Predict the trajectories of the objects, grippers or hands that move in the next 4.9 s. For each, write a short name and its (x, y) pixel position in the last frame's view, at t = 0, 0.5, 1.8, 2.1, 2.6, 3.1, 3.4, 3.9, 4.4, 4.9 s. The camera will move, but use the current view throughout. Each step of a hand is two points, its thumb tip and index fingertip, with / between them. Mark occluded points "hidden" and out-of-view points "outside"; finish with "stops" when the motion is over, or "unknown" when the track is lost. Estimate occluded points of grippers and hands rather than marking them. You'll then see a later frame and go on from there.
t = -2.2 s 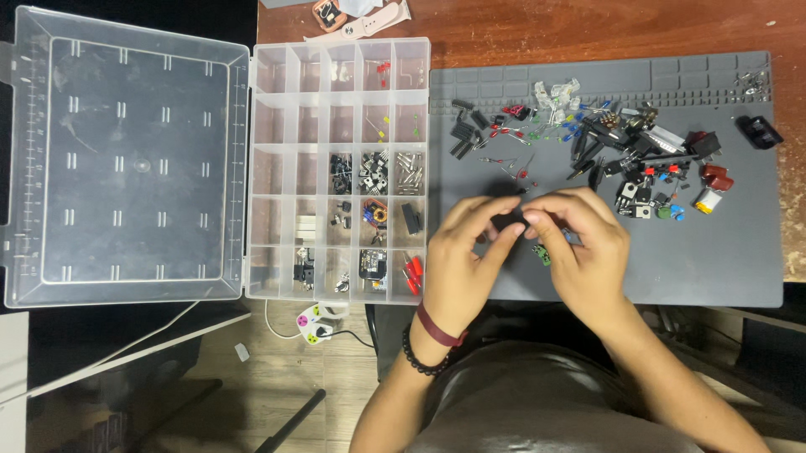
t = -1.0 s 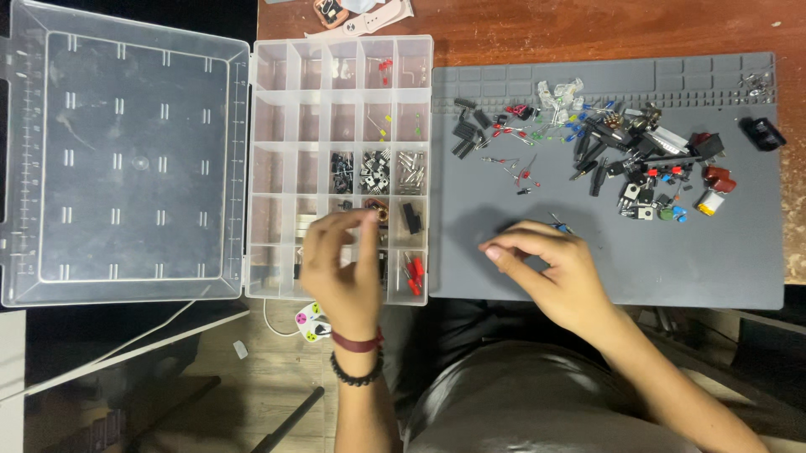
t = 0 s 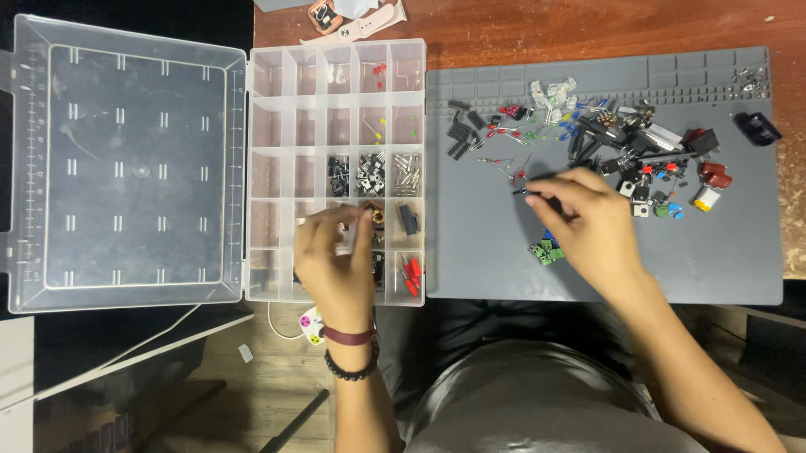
small black transistor: (521, 191) (518, 216) (527, 218) (528, 214) (529, 209) (531, 215) (530, 213) (537, 215) (535, 218) (532, 224)
left hand: (363, 213)/(362, 212) (510, 226)/(519, 212) (515, 218)/(515, 214) (516, 213)/(516, 212) (517, 211)/(517, 209) (519, 211)/(524, 211) (528, 222)/(534, 199) (523, 219)/(535, 210) (524, 219)/(529, 211) (520, 229)/(528, 220)
right hand: (534, 199)/(531, 189) (522, 215)/(516, 207) (531, 217)/(529, 191) (527, 224)/(536, 199) (534, 212)/(532, 193) (521, 226)/(523, 202) (530, 218)/(533, 210) (538, 217)/(527, 221) (544, 219)/(552, 179) (528, 219)/(517, 227)

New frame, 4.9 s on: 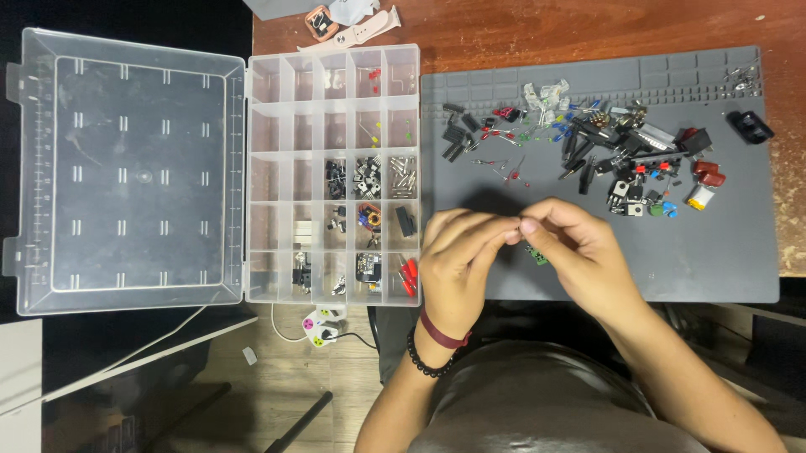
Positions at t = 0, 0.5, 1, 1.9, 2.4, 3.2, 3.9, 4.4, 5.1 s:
small black transistor: (521, 224) (337, 205) hidden hidden hidden hidden hidden hidden hidden
small black transistor: hidden hidden (668, 202) (609, 202) (542, 212) (543, 223) (543, 218) (546, 222) (539, 217)
left hand: (510, 228)/(518, 220) (343, 209)/(331, 202) (327, 225)/(337, 208) (506, 232)/(509, 212) (533, 217)/(545, 208) (540, 231)/(544, 220) (532, 215)/(539, 212) (542, 226)/(546, 222) (532, 217)/(532, 214)
right hand: (520, 219)/(510, 227) (537, 235)/(549, 237) (675, 201)/(688, 204) (613, 209)/(615, 200) (540, 218)/(536, 212) (552, 218)/(547, 215) (544, 219)/(547, 213) (556, 217)/(550, 216) (540, 223)/(541, 218)

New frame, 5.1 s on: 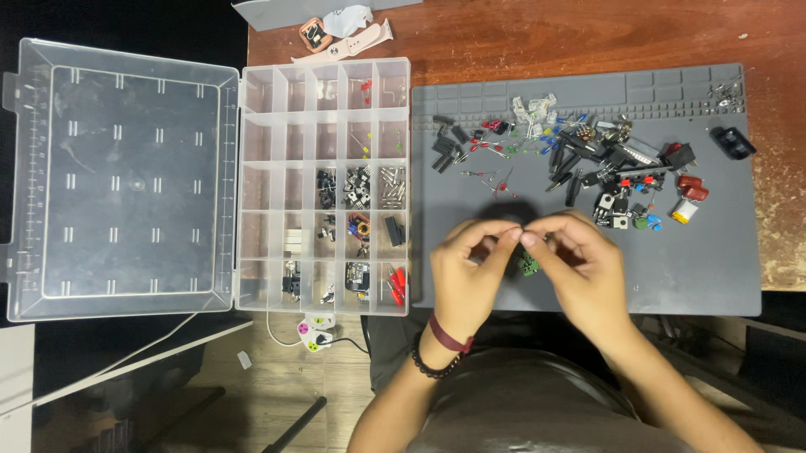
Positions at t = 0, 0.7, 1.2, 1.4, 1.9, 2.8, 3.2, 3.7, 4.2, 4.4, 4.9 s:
small black transistor: (523, 230) (527, 236) (412, 231) (328, 225) hidden hidden hidden hidden hidden hidden hidden
small black transistor: hidden hidden hidden hidden hidden (632, 214) (634, 200) (541, 225) (502, 224) (512, 230) (515, 234)
left hand: (516, 231)/(516, 227) (518, 246)/(522, 231) (407, 239)/(413, 238) (328, 232)/(315, 223) (323, 232)/(325, 225) (440, 246)/(447, 231) (490, 236)/(503, 226) (538, 237)/(541, 218) (494, 222)/(503, 219) (504, 230)/(511, 228) (512, 235)/(518, 233)
right hand: (524, 236)/(525, 231) (533, 236)/(526, 239) (589, 227)/(590, 225) (677, 195)/(681, 198) (624, 214)/(639, 196) (635, 221)/(641, 208) (639, 207)/(640, 201) (539, 232)/(538, 220) (540, 207)/(538, 202) (524, 233)/(518, 221) (516, 236)/(523, 235)

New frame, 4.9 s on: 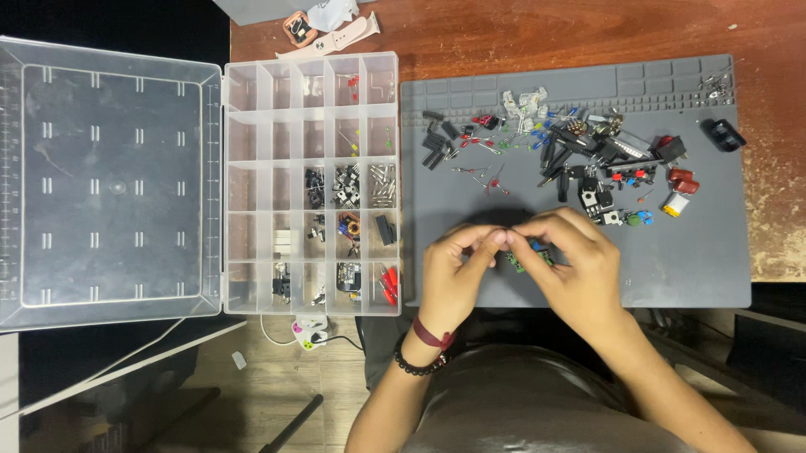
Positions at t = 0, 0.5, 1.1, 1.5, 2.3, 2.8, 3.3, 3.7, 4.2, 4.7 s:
small black transistor: (506, 232) (506, 239) (509, 243) (501, 239) (505, 247) (503, 249) (507, 250) (500, 262) (309, 232) hidden
left hand: (504, 233)/(510, 230) (508, 239)/(508, 239) (509, 245)/(512, 234) (501, 244)/(504, 238) (510, 252)/(508, 241) (501, 248)/(504, 247) (503, 252)/(508, 236) (491, 266)/(487, 255) (310, 237)/(300, 232) (328, 229)/(321, 223)
right hand: (508, 234)/(514, 233) (514, 241)/(507, 236) (513, 242)/(509, 248) (512, 244)/(498, 235) (512, 248)/(505, 245) (507, 254)/(506, 248) (512, 247)/(508, 252) (510, 254)/(502, 268) (552, 219)/(549, 209) (531, 212)/(531, 209)

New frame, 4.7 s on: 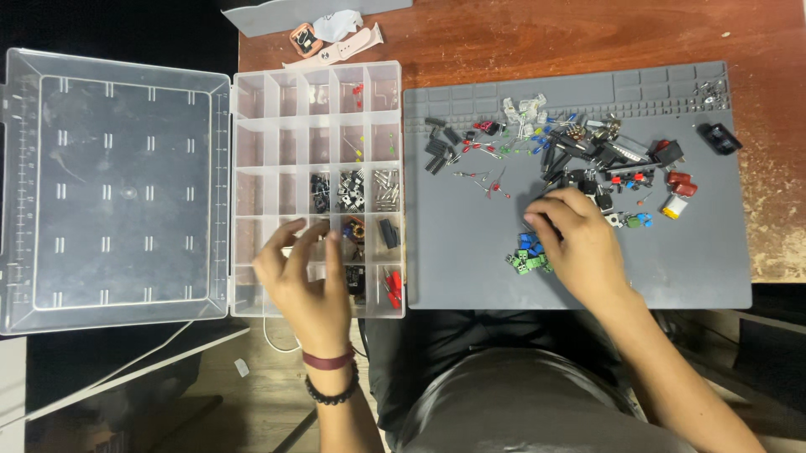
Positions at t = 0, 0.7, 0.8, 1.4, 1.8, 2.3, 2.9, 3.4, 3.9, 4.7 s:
small black transistor: (528, 221) (505, 247) (504, 243) (505, 250) (504, 252) (503, 254) (517, 250) (503, 255) (500, 258) (479, 269)
left hand: (332, 232)/(326, 226) (501, 248)/(503, 243) (499, 246)/(502, 243) (503, 249)/(499, 248) (500, 251)/(501, 251) (496, 247)/(505, 258) (508, 256)/(516, 245) (497, 254)/(501, 249) (492, 261)/(493, 254) (472, 265)/(480, 275)
right hand: (531, 215)/(531, 212) (511, 246)/(509, 245) (510, 250)/(508, 244) (512, 253)/(507, 248) (510, 255)/(504, 252) (509, 259)/(504, 252) (521, 247)/(515, 255) (506, 260)/(502, 251) (510, 254)/(503, 255) (485, 273)/(482, 265)

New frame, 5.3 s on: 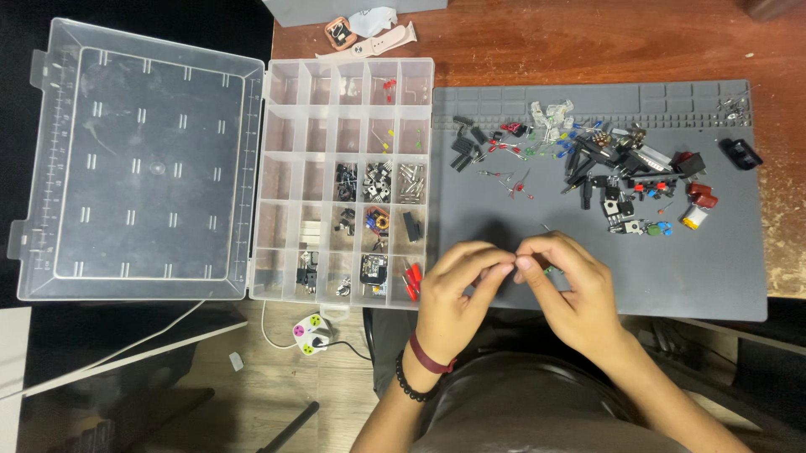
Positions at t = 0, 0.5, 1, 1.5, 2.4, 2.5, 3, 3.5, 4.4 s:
small black transistor: (516, 260) (508, 261) (507, 263) (348, 223) hidden hidden hidden hidden hidden
small black transistor: hidden hidden hidden hidden hidden (639, 201) (646, 200) (577, 239) (539, 246)
left hand: (507, 264)/(513, 257) (503, 263)/(506, 259) (499, 265)/(504, 262) (345, 227)/(340, 225) (496, 235)/(497, 228) (497, 235)/(498, 228) (506, 236)/(510, 230) (569, 244)/(582, 236) (537, 250)/(545, 244)
right hand: (522, 255)/(516, 260) (514, 261)/(512, 261) (514, 265)/(507, 263) (583, 245)/(576, 246) (661, 211)/(641, 188) (647, 211)/(641, 190) (651, 209)/(650, 195) (567, 249)/(577, 231) (545, 244)/(543, 238)

